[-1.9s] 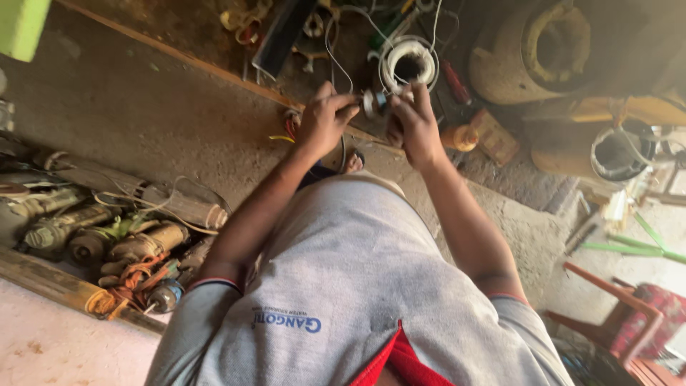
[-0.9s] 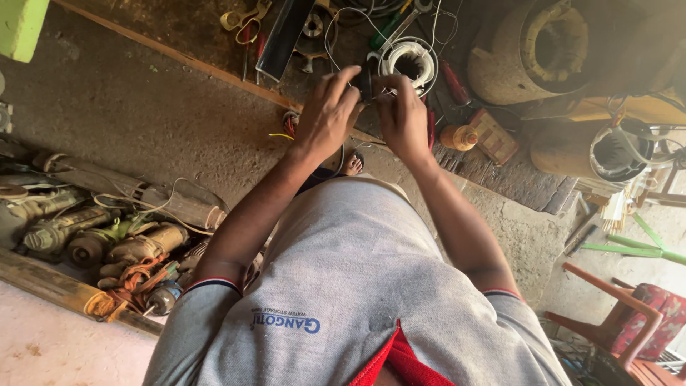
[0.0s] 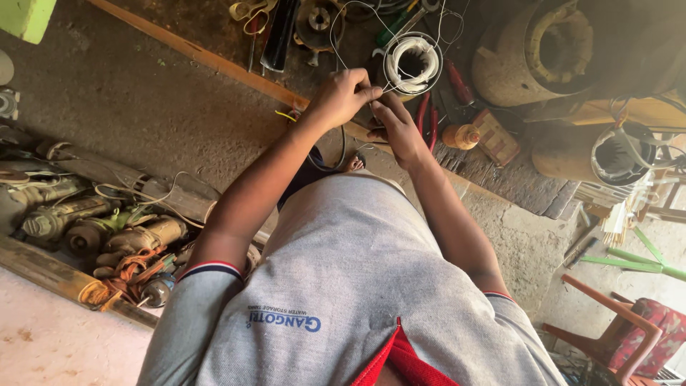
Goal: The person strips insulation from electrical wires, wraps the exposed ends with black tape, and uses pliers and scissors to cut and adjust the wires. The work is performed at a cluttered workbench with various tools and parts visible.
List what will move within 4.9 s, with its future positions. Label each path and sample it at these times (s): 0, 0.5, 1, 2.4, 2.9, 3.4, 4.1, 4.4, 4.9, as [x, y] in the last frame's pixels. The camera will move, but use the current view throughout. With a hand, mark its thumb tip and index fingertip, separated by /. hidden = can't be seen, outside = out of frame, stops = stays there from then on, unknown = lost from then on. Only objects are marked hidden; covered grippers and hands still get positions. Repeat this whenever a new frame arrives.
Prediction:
black electrical tape roll: [370, 92] [371, 101] [363, 156] [338, 121] [336, 95] [339, 93] [349, 110] [340, 90] [359, 113]
left hand: [378, 89]/[364, 90] [369, 85]/[368, 88] [384, 90]/[373, 86] [328, 119]/[327, 106] [335, 114]/[324, 116] [334, 114]/[330, 110] [336, 111]/[334, 108] [344, 101]/[334, 112] [345, 108]/[340, 103]
right hand: [376, 106]/[369, 98] [382, 101]/[374, 93] [357, 160]/[347, 155] [342, 128]/[339, 123] [343, 106]/[348, 87] [357, 107]/[360, 77] [363, 106]/[372, 95] [363, 113]/[369, 100] [371, 106]/[381, 97]

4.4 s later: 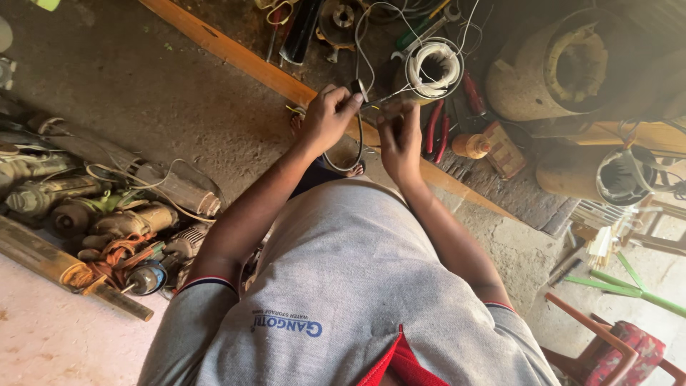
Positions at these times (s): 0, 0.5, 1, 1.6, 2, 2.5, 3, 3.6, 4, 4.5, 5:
black electrical tape roll: [359, 91] [377, 116] [368, 94] [366, 92] [381, 121] [373, 83] [384, 85] [393, 94] [398, 89] [403, 83] [402, 112]
left hand: [363, 103]/[351, 112] [363, 110]/[358, 104] [366, 103]/[357, 106] [372, 102]/[358, 107] [369, 105]/[363, 102] [373, 96]/[361, 100] [376, 107]/[365, 101] [378, 109]/[375, 100] [388, 100]/[373, 104] [391, 107]/[379, 105] [384, 105]/[380, 100]
right hand: [381, 116]/[389, 104] [391, 110]/[401, 102] [373, 127]/[381, 119] [387, 119]/[394, 111] [395, 110]/[405, 106] [378, 123]/[385, 115] [402, 103]/[410, 96] [420, 103]/[424, 98] [394, 123]/[403, 117] [420, 108]/[428, 102] [412, 99]/[425, 96]

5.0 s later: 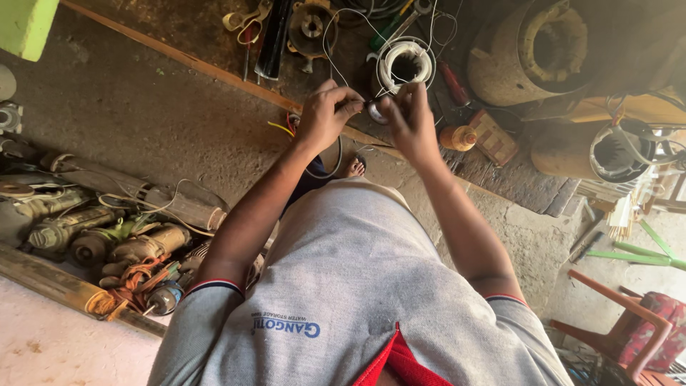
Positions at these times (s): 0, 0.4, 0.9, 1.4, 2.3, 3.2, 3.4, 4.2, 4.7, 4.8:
black electrical tape roll: [378, 110] [359, 97] [376, 117] [396, 139] [433, 101] stops
black cable with colored leads: [340, 155] [338, 155] [337, 160] [337, 160] [340, 159] [352, 159] [356, 166] [365, 176] [387, 190] [391, 189]
thin white lead wire: [329, 24] [329, 24] [329, 24] [329, 24] [329, 24] [319, 55] [321, 58] [305, 64] stops
left hand: [360, 106]/[355, 101] [361, 95]/[353, 100] [373, 96]/[357, 99] [368, 87]/[358, 97] [366, 72]/[381, 55] [404, 82]/[419, 78] [400, 86]/[401, 86] [374, 126]/[377, 120] [399, 154]/[403, 143] [410, 174]/[414, 153]
right hand: [385, 97]/[398, 92] [381, 108]/[382, 98] [373, 113]/[366, 105] [377, 120]/[356, 119] [364, 148]/[364, 135] [385, 136]/[378, 125] [389, 142]/[383, 129] [391, 178]/[388, 159] [407, 178]/[400, 163] [405, 178]/[399, 163]

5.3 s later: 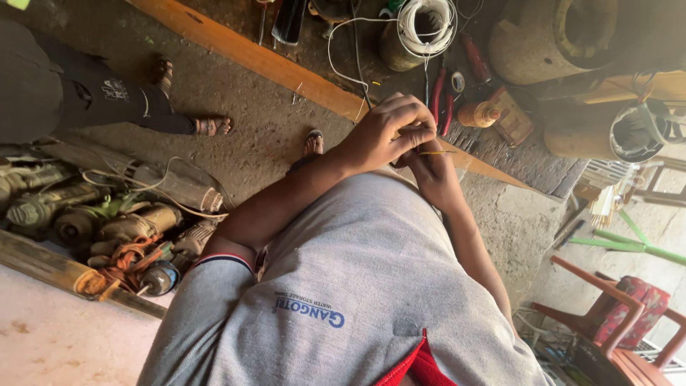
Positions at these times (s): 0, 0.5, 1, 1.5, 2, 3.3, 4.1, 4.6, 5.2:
black cable with colored leads: [394, 164] [369, 162] [365, 140] [358, 134] [353, 132] [358, 132] [365, 130] [374, 124] [376, 123]
thin white lead wire: [331, 33] [331, 33] [331, 33] [331, 33] [338, 0] [390, 74] [402, 99] [403, 94] [408, 87]
left hand: [434, 141]/[429, 130] [405, 147]/[413, 120] [389, 110]/[389, 105] [379, 89]/[382, 85] outside [384, 16]/[392, 18] [406, 29]/[404, 31] [405, 19]/[400, 24] [405, 21]/[410, 23]
right hand: [409, 154]/[406, 145] [396, 144]/[394, 122] [382, 129]/[389, 116] [384, 126]/[395, 117] [385, 124]/[397, 112] [393, 120]/[396, 115] [400, 119]/[413, 112] [404, 109]/[408, 104] [407, 103]/[410, 101]

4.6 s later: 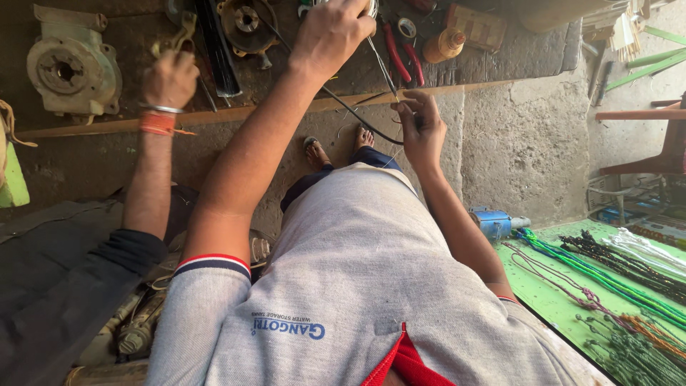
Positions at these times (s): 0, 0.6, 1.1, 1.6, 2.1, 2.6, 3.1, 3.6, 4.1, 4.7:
black cable with colored leads: [384, 137] [385, 134] [389, 136] [397, 133] [408, 128] stops
thin white lead wire: [390, 86] [392, 77] [395, 85] [401, 115] [422, 40] [413, 35] [434, 25] [426, 9] [418, 31] [369, 46]
small orange bottle: [443, 45] [443, 45] [443, 45] [443, 45] [463, 43] [518, 9] [506, 21] stops
small metal knife blade: hidden hidden hidden hidden hidden hidden hidden [395, 74] [380, 53] [383, 47]
left hand: [363, 22]/[361, 29] [366, 27]/[371, 26] [398, 98]/[402, 92] [395, 99]/[397, 91] [355, 51]/[349, 49] [362, 28]/[356, 31] [370, 37]/[362, 36] [366, 46]/[359, 43] [373, 56]/[368, 42] [375, 56]/[366, 64]
right hand: [403, 106]/[404, 98] [402, 97]/[404, 93] [405, 102]/[405, 97] [405, 108]/[404, 103] [433, 58]/[467, 39] [484, 36]/[516, 26] [423, 40]/[431, 23] [420, 76]/[406, 59] [393, 66]/[372, 47] [402, 60]/[385, 38]

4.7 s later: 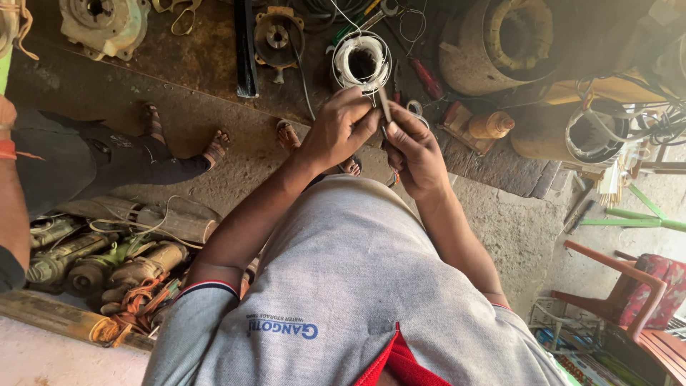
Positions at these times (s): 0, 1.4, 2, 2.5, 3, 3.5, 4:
thin white lead wire: [374, 102] [414, 112] [435, 106] [437, 118] [410, 98] [336, 66] [345, 62]
small metal knife blade: [385, 107] [404, 103] [390, 119] [377, 101] [388, 128] hidden hidden
left hand: [375, 113]/[366, 116] [373, 121]/[349, 129] [371, 108]/[350, 117] [367, 112]/[356, 115] [368, 99]/[353, 106] [349, 92]/[337, 100] [377, 174]/[379, 151]
right hand: [398, 123]/[389, 100] [409, 126]/[403, 104] [395, 138]/[390, 113] [381, 111]/[370, 86] [400, 144]/[394, 119] [485, 115]/[482, 89] [426, 98]/[430, 76]

